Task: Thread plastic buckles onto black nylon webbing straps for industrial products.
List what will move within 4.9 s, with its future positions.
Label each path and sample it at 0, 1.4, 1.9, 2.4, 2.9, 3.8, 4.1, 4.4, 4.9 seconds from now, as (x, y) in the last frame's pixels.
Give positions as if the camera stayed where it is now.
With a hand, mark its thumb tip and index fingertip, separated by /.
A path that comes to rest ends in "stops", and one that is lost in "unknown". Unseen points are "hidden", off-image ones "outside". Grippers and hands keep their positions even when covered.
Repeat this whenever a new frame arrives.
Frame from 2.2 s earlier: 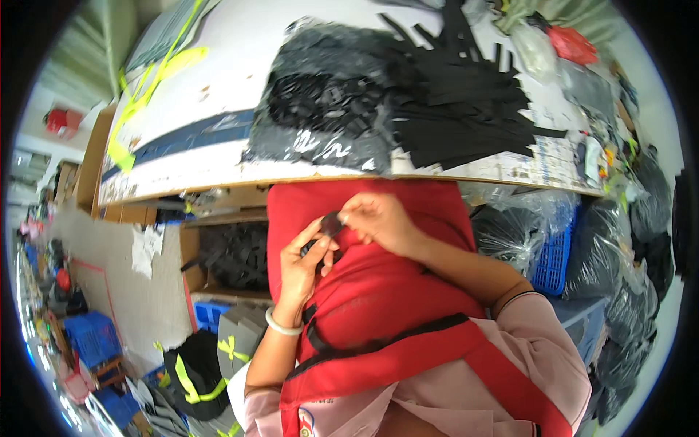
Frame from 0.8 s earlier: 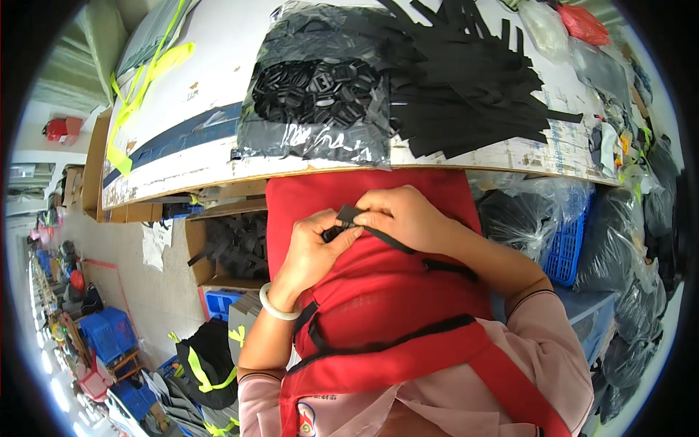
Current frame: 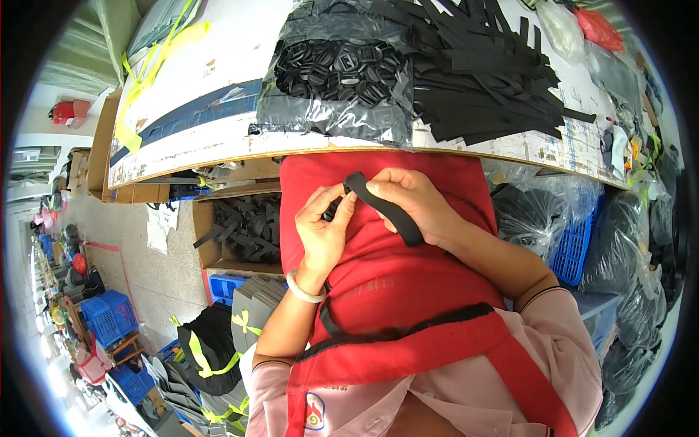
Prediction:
black webbing strap: (398, 216) (355, 184) hidden hidden hidden hidden hidden hidden hidden
black webbing strap: hidden hidden hidden hidden hidden hidden hidden (417, 232) (403, 223)
black plastic buckle: (351, 186) (358, 207) hidden hidden hidden hidden hidden hidden hidden
black plastic buckle: hidden hidden hidden (330, 234) (348, 211) (369, 213) (365, 209) (366, 196) (363, 196)
left hand: (354, 198)/(351, 187) (346, 208)/(349, 201) (218, 256)/(217, 244) (318, 217)/(326, 207) (336, 212)/(354, 223) (359, 207)/(366, 220) (360, 209)/(364, 217) (367, 206)/(367, 202) (364, 206)/(360, 200)
right hand: (374, 183)/(372, 194) (364, 196)/(366, 210) (329, 225)/(329, 228) (336, 219)/(340, 232) (361, 208)/(353, 207) (429, 101)/(431, 91) (454, 95)/(456, 90) (389, 201)/(390, 211) (380, 194)/(378, 207)

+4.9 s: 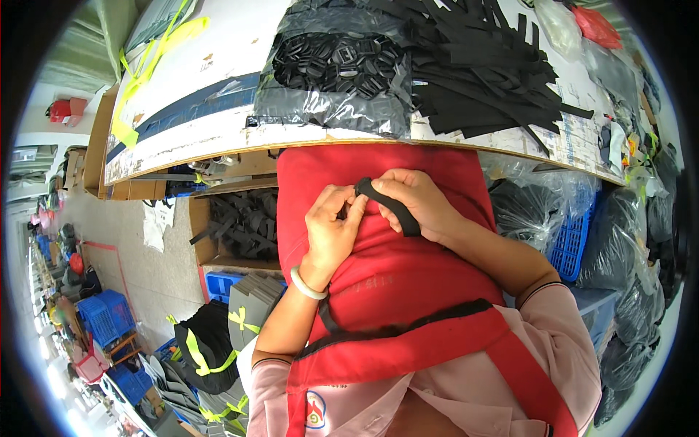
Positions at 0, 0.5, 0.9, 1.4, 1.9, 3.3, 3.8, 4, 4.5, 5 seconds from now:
black webbing strap: (402, 215) (390, 214) (370, 187) (351, 188) hidden hidden hidden hidden hidden hidden
black webbing strap: hidden hidden hidden hidden hidden (395, 148) (396, 212) (391, 214) (386, 210) (369, 198)
black plastic buckle: (362, 188) (352, 189) (353, 186) (347, 209) hidden hidden hidden hidden hidden hidden
left hand: (362, 198)/(358, 192) (344, 191)/(352, 190) (345, 189)/(349, 182) (335, 214)/(339, 204) (267, 232)/(279, 223) (343, 190)/(351, 189) (349, 192)/(345, 181) (345, 193)/(340, 181) (353, 199)/(353, 190) (344, 190)/(349, 187)
right hand: (379, 185)/(377, 198) (369, 185)/(363, 188) (371, 198)/(386, 205) (354, 193)/(354, 204) (320, 230)/(318, 232) (413, 141)/(413, 144) (372, 182)/(369, 191) (367, 178)/(364, 183) (369, 178)/(358, 180) (370, 190)/(367, 187)

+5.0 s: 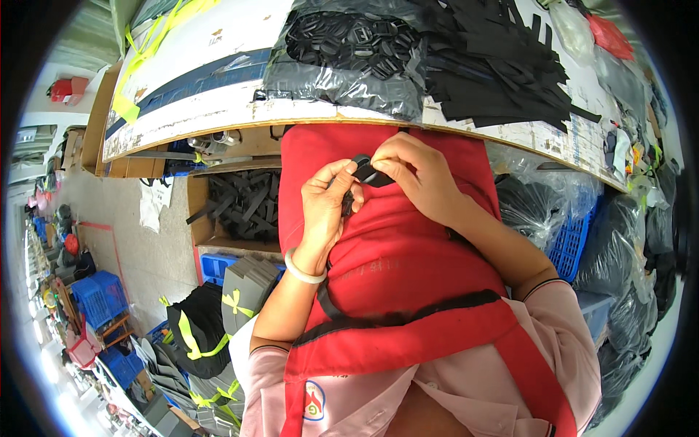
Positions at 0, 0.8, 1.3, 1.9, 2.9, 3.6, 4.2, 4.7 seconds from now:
black webbing strap: (379, 178) (367, 165) (347, 176) hidden hidden hidden hidden hidden
black webbing strap: hidden hidden hidden hidden hidden (410, 206) (406, 203) (378, 184)
black plastic buckle: (363, 168) (363, 171) (336, 212) hidden hidden hidden hidden hidden
black plastic buckle: hidden hidden hidden hidden (374, 178) (366, 168) (369, 175) (360, 168)
left hand: (353, 169)/(358, 166) (354, 178)/(356, 170) (320, 216)/(323, 209) (329, 189)/(337, 185) (384, 173)/(381, 177) (374, 181)/(378, 181) (370, 185)/(374, 177) (355, 169)/(362, 165)
right hand: (381, 170)/(379, 166) (373, 181)/(383, 192) (361, 171)/(364, 180) (446, 102)/(443, 92) (448, 77)/(448, 70) (384, 171)/(382, 185) (383, 165)/(370, 169) (384, 176)/(384, 170)

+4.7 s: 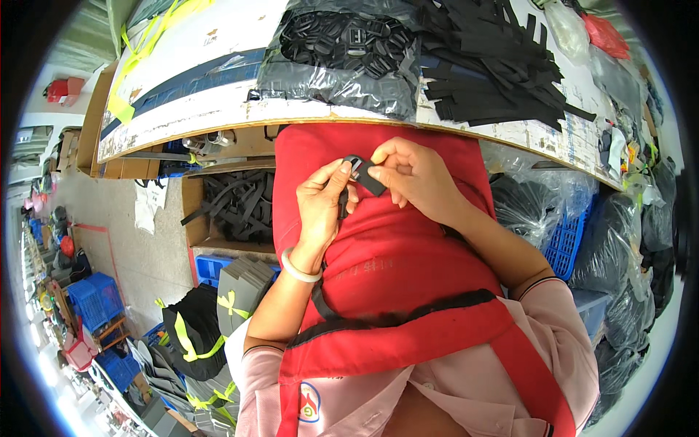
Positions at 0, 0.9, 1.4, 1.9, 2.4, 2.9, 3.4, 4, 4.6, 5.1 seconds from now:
black webbing strap: (371, 182) (339, 167) (335, 177) hidden hidden hidden hidden hidden hidden hidden
black webbing strap: hidden hidden hidden hidden hidden hidden (403, 175) (395, 196) (375, 179) (369, 183)
black plastic buckle: (354, 167) (337, 183) (328, 200) hidden hidden hidden hidden hidden hidden hidden
black plastic buckle: hidden hidden hidden (309, 224) (344, 204) (352, 176) (359, 167) (356, 166) (357, 165) (362, 167)
left hand: (348, 168)/(356, 164) (333, 188)/(333, 180) (315, 207)/(318, 200) (315, 227)/(296, 186) (342, 195)/(353, 206) (343, 178)/(353, 188) (355, 176)/(362, 176) (358, 181)/(358, 170) (349, 168)/(356, 163) (353, 175)/(357, 165)
right hand: (377, 175)/(378, 168) (354, 185)/(360, 197) (342, 177)/(345, 188) (330, 214)/(326, 213) (359, 199)/(349, 192) (465, 99)/(468, 93) (405, 150)/(404, 156) (376, 155)/(366, 158) (381, 171)/(381, 169) (374, 162)/(372, 157)

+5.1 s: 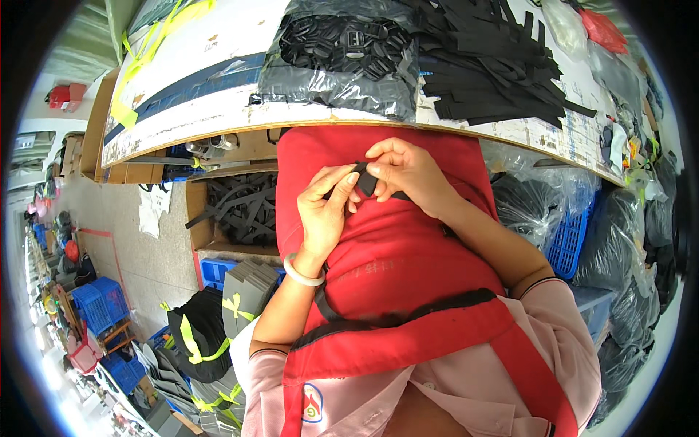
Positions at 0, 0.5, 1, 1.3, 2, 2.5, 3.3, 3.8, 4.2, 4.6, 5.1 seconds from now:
black webbing strap: (369, 185) (317, 216) hidden hidden hidden hidden hidden hidden hidden hidden hidden
black webbing strap: hidden hidden hidden hidden (399, 210) (396, 211) (397, 214) (366, 193) (354, 190) (268, 199) hidden
black plastic buckle: (362, 169) (238, 227) hidden hidden hidden hidden hidden hidden hidden hidden hidden
black plastic buckle: hidden hidden (293, 196) (329, 188) (345, 173) (340, 167) (349, 173) (350, 174) (349, 186) (218, 230) hidden
black plastic buckle: hidden hidden hidden hidden hidden hidden (334, 209) (273, 233) (230, 250) (203, 262) (315, 190)
left hand: (354, 177)/(357, 167) (223, 235)/(229, 227) (291, 200)/(299, 193) (315, 186)/(332, 193) (346, 184)/(349, 171) (342, 182)/(340, 168) (341, 181)/(352, 172) (342, 179)/(346, 171) (335, 195)/(343, 189) (194, 242)/(194, 232) (324, 193)/(324, 181)
right hand: (374, 164)/(371, 159) (384, 154)/(384, 154) (470, 105)/(472, 93) (462, 97)/(464, 87) (366, 177)/(366, 192) (363, 169)/(358, 182) (362, 172)/(354, 175) (365, 185)/(379, 196) (359, 175)/(359, 186) (455, 127)/(454, 113) (467, 123)/(465, 109)

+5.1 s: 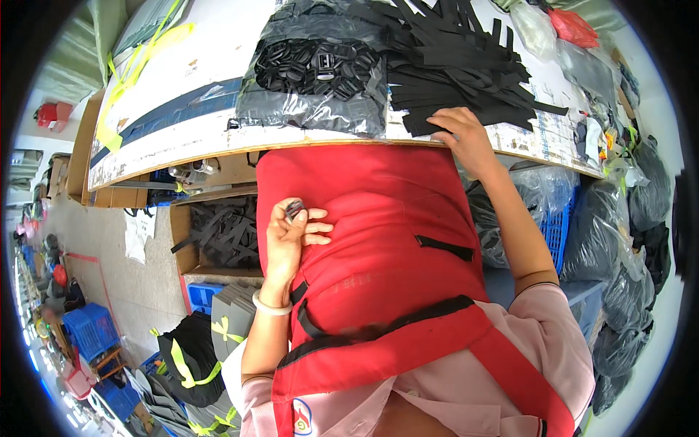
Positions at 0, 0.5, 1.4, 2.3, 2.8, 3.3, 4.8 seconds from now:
black webbing strap: hidden (381, 139) (377, 222) (343, 200) (196, 218) hidden hidden
black plastic buckle: (294, 209) (335, 194) (330, 195) (338, 190) (200, 250) hidden hidden
handful of black plastic buckles: hidden hidden hidden hidden hidden (297, 84) (335, 176)
left hand: (302, 211)/(302, 200) (327, 198)/(339, 196) (332, 208)/(333, 197) (331, 196)/(332, 184) (196, 261)/(185, 249) (303, 99)/(293, 79) (359, 180)/(346, 139)
right hand: (437, 135)/(434, 121) (398, 150)/(398, 146) (343, 187)/(334, 190) (350, 180)/(345, 189) (337, 195)/(336, 201) (340, 208)/(341, 212) (352, 168)/(347, 165)

